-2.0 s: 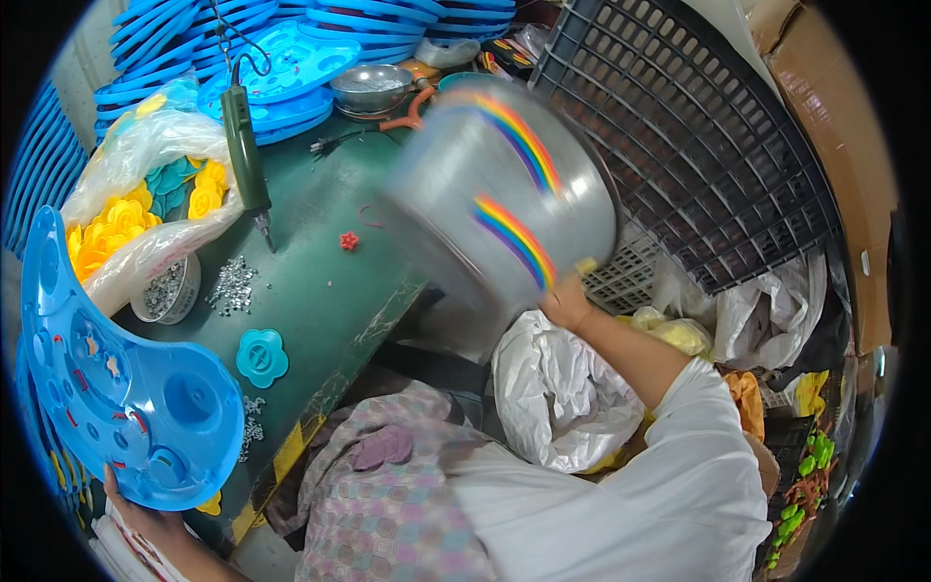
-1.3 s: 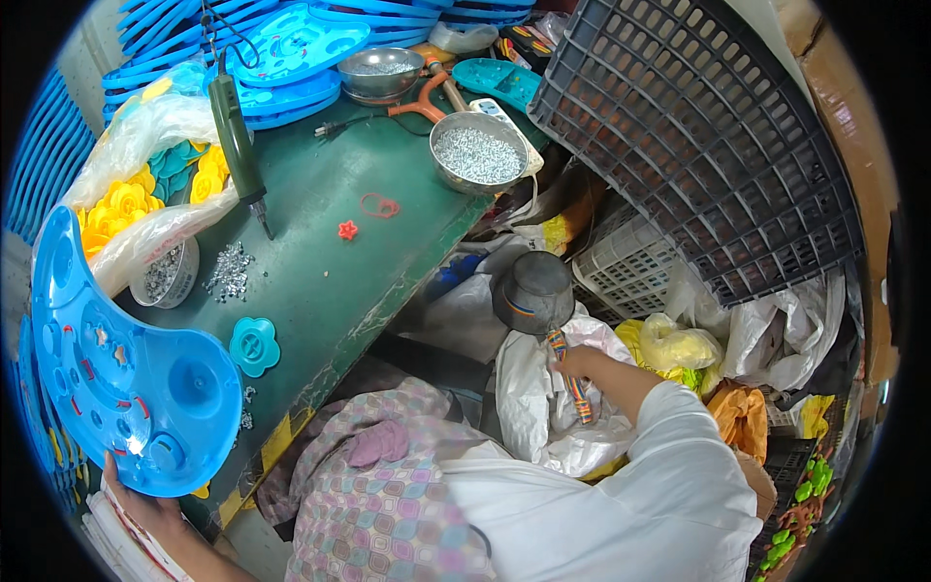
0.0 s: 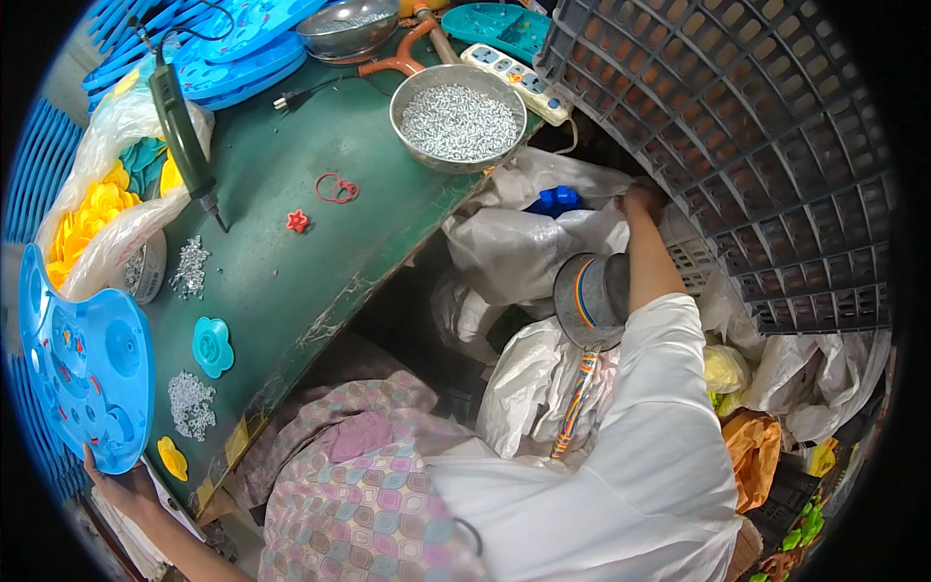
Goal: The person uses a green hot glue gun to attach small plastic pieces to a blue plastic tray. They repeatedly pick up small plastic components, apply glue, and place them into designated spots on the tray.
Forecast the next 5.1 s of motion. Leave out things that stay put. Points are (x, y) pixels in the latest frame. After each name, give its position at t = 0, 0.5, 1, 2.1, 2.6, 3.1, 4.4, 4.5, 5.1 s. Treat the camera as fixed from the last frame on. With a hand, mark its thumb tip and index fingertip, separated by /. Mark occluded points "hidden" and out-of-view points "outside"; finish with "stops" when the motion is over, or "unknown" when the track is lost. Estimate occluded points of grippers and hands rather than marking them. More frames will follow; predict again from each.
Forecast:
blue crescent-shaped plastic tray: (81, 371) (114, 404) (158, 413) (176, 380) (179, 378) (160, 382) (145, 395) stops
white plastic bag: (531, 244) (262, 357) (262, 357) (262, 357) (262, 357) (262, 357) hidden hidden hidden
left hand: (81, 445)/(86, 426) (97, 468)/(104, 443) (97, 434)/(118, 416) (190, 464)/(173, 461) (187, 456)/(173, 452) (212, 445)/(184, 425) (109, 332)/(102, 328) (108, 327)/(101, 325) (128, 397)/(131, 391)
right hand: (615, 193)/(618, 189) (489, 268)/(480, 248) (149, 314)/(154, 295) (236, 321)/(230, 288) (242, 312)/(230, 272) (177, 290)/(147, 254) (109, 335)/(99, 333) (112, 341)/(101, 340) (132, 397)/(120, 389)

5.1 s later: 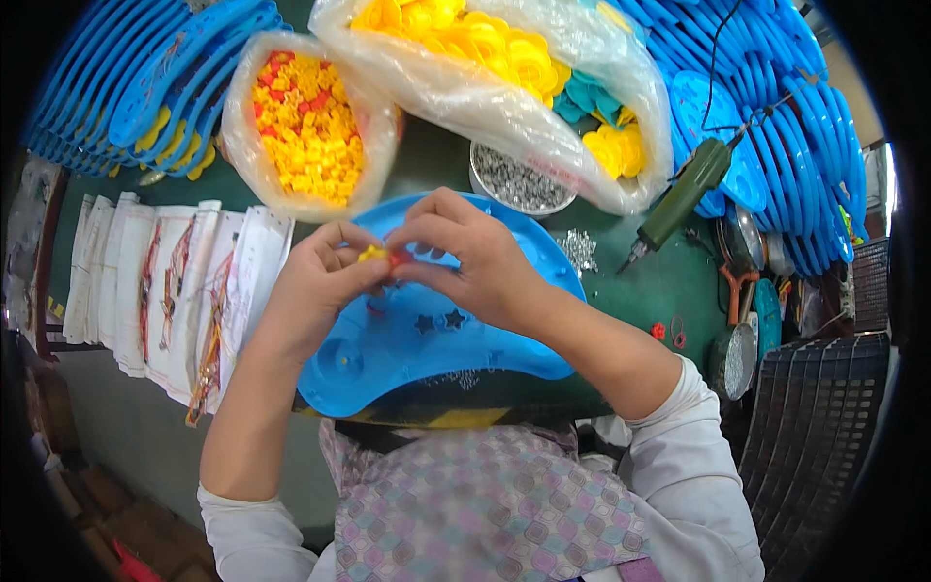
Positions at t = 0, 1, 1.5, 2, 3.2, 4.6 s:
small red plastic star: (399, 259) (429, 324) stops
small yellow plastic star: (372, 255) (454, 320) stops
left hand: (385, 260)/(378, 247) (420, 324)/(414, 312) (422, 379)/(410, 351) (433, 385)/(427, 372) (420, 334)/(424, 327) (412, 326)/(409, 316)
right hand: (404, 273)/(398, 248) (459, 330)/(454, 302) (461, 341)/(454, 315) (484, 380)/(484, 372) (467, 313)/(455, 310) (696, 179)/(685, 166)

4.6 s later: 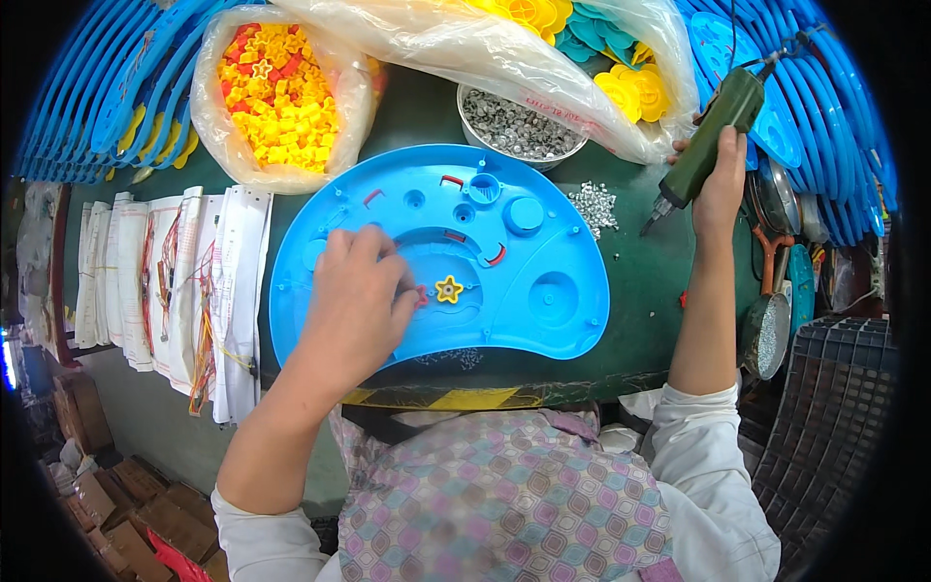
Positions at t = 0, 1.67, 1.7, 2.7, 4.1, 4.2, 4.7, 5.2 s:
green electric tool: (711, 138) (588, 456) (580, 461) (569, 394) (601, 348) (599, 349) (616, 360) (644, 357)
orange wire harness with small speaker: hidden hidden hidden (212, 338) (230, 321) (229, 326) (138, 346) (328, 293)
left hand: (407, 298)/(402, 288) (463, 376)/(458, 357) (464, 375)/(459, 354) (146, 351)/(141, 346) (205, 381)/(199, 385) (205, 394)/(198, 401) (155, 403)/(147, 409) (356, 392)/(344, 375)
right hand: (724, 126)/(711, 112) (673, 526)/(591, 297) (672, 521)/(588, 287) (716, 420)/(603, 197) (738, 365)/(617, 184) (735, 364)/(615, 184) (747, 370)/(621, 195) (755, 371)/(635, 201)

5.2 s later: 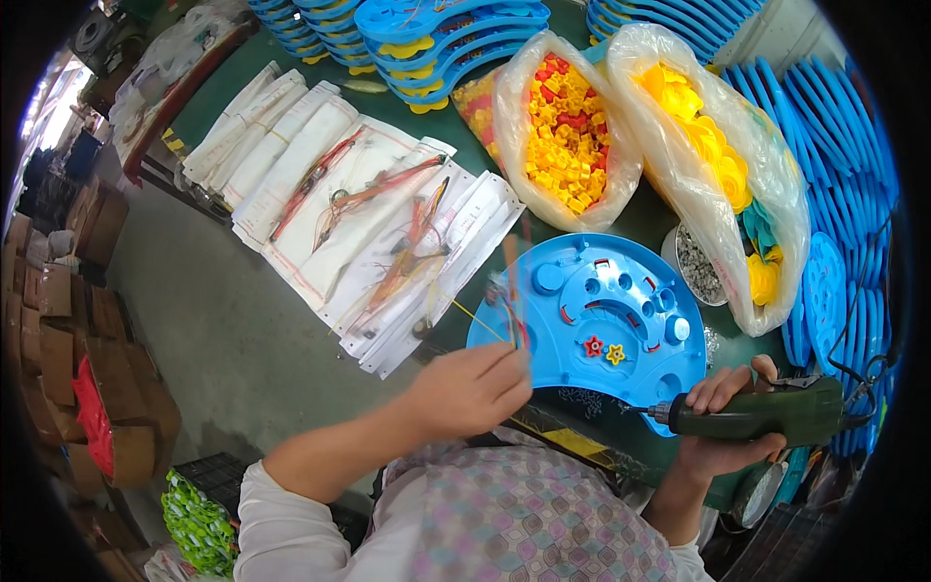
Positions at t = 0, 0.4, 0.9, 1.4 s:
green electric tool: (754, 415) (751, 392) (742, 387) (740, 382)
bundle of orange and yellow wires: (407, 250) (422, 231) (423, 228) (415, 232)
left hand: (506, 393)/(518, 375) (412, 276)/(395, 266) (406, 250)/(396, 249) (386, 273)/(382, 257)
right hand: (784, 449)/(754, 350) (785, 421)/(734, 336) (771, 424)/(713, 335) (770, 416)/(710, 329)

